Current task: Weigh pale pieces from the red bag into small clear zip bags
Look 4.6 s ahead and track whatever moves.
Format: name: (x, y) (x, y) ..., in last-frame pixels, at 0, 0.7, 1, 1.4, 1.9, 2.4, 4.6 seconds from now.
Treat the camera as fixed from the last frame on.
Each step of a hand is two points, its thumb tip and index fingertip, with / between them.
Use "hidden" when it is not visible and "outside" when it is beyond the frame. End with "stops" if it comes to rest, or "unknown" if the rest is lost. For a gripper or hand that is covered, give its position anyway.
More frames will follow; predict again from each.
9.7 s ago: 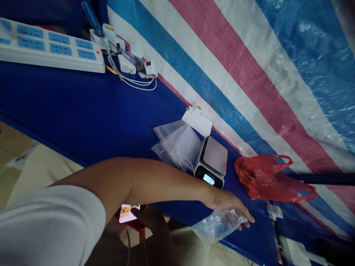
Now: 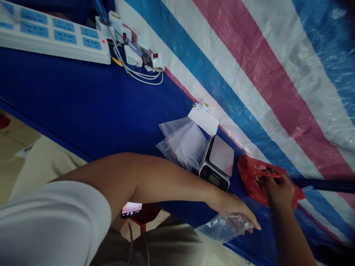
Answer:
small clear zip bag: (222, 227) (234, 228) (212, 179) (206, 174) (209, 179) (211, 176) (227, 162)
red plastic bag: (265, 181) (288, 199) stops
handful of pale slices: (265, 176) (278, 176) (293, 176) (268, 162) (263, 155) (217, 186) (244, 166)
left hand: (254, 236)/(255, 232) (269, 241)/(275, 221) (262, 208)/(275, 185) (255, 200)/(260, 184) (261, 197)/(265, 184) (263, 186)/(268, 176) (218, 117)/(212, 119)

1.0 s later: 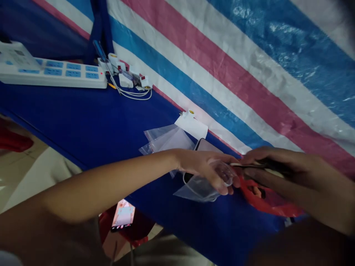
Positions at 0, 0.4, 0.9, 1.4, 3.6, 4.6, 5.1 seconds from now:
small clear zip bag: (202, 185) (196, 180) (199, 185) (201, 181) (218, 166) stops
handful of pale slices: (262, 167) (240, 156) (232, 149) (192, 185) (222, 165) stops
left hand: (223, 198)/(245, 177) (219, 192)/(230, 178) (223, 188)/(234, 178) (225, 177)/(236, 169) (196, 120)/(192, 123) (186, 131)/(186, 127) (188, 130)/(185, 127)
right hand: (246, 172)/(244, 167) (220, 159)/(214, 155) (217, 145)/(210, 145) (222, 144)/(218, 137) (273, 173)/(266, 177) (237, 184)/(232, 177) (230, 181)/(230, 180)

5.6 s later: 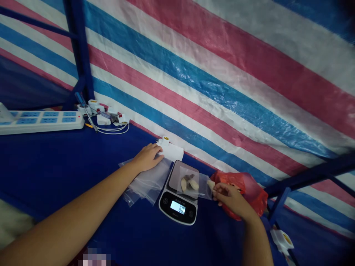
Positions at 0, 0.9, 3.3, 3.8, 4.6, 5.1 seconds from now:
red plastic bag: (242, 191) (242, 191) (237, 194) (237, 192) (234, 195) (234, 196)
left hand: (163, 155)/(162, 153) (163, 155)/(161, 154) (168, 141)/(161, 149) (166, 147)/(157, 154) stops
right hand: (211, 192)/(213, 194) (209, 183)/(208, 178) (241, 195)/(240, 194) (223, 190)/(223, 186) (243, 183)/(240, 189) (238, 188)/(239, 186)

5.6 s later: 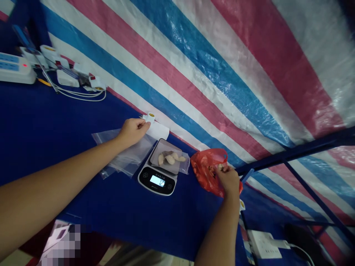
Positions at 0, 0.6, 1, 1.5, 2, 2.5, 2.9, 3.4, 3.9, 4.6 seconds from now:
handful of pale slices: (169, 158) (169, 158) (173, 159) (169, 160) (169, 160) (169, 160) (168, 160) (164, 155) (161, 155) (161, 155)
few small pale pieces: (218, 168) (215, 166) (195, 159) (215, 164) (198, 174) (197, 172) (187, 161) (177, 158) stops
left hand: (149, 124)/(139, 131) (161, 138)/(152, 141) (170, 159)/(174, 157) (164, 144)/(166, 144) (158, 136)/(158, 137) (158, 138)/(159, 139) (164, 150)/(164, 148) (164, 147)/(162, 146) (154, 124)/(152, 127) (150, 121)/(148, 125)

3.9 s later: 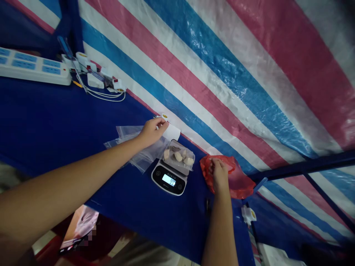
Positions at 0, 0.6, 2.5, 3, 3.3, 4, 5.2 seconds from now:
small clear zip bag: (179, 156) (179, 156) (179, 156) (179, 156) (179, 156) (186, 166) (125, 89)
handful of pale slices: (176, 155) (176, 155) (176, 155) (176, 155) (176, 155) (182, 169) (126, 93)
few small pale pieces: (189, 160) (189, 160) (189, 160) (189, 160) (189, 160) (185, 171) hidden
left hand: (168, 124)/(166, 128) (165, 122)/(162, 125) (169, 125)/(154, 127) (165, 125)/(152, 129) (169, 126)/(166, 123) (203, 165)/(208, 160) (130, 152)/(124, 141)
right hand: (212, 157)/(210, 161) (211, 157)/(211, 163) (215, 157)/(217, 167) (216, 156)/(218, 170) (212, 156)/(210, 164) (206, 165)/(215, 158) (211, 171)/(213, 185)

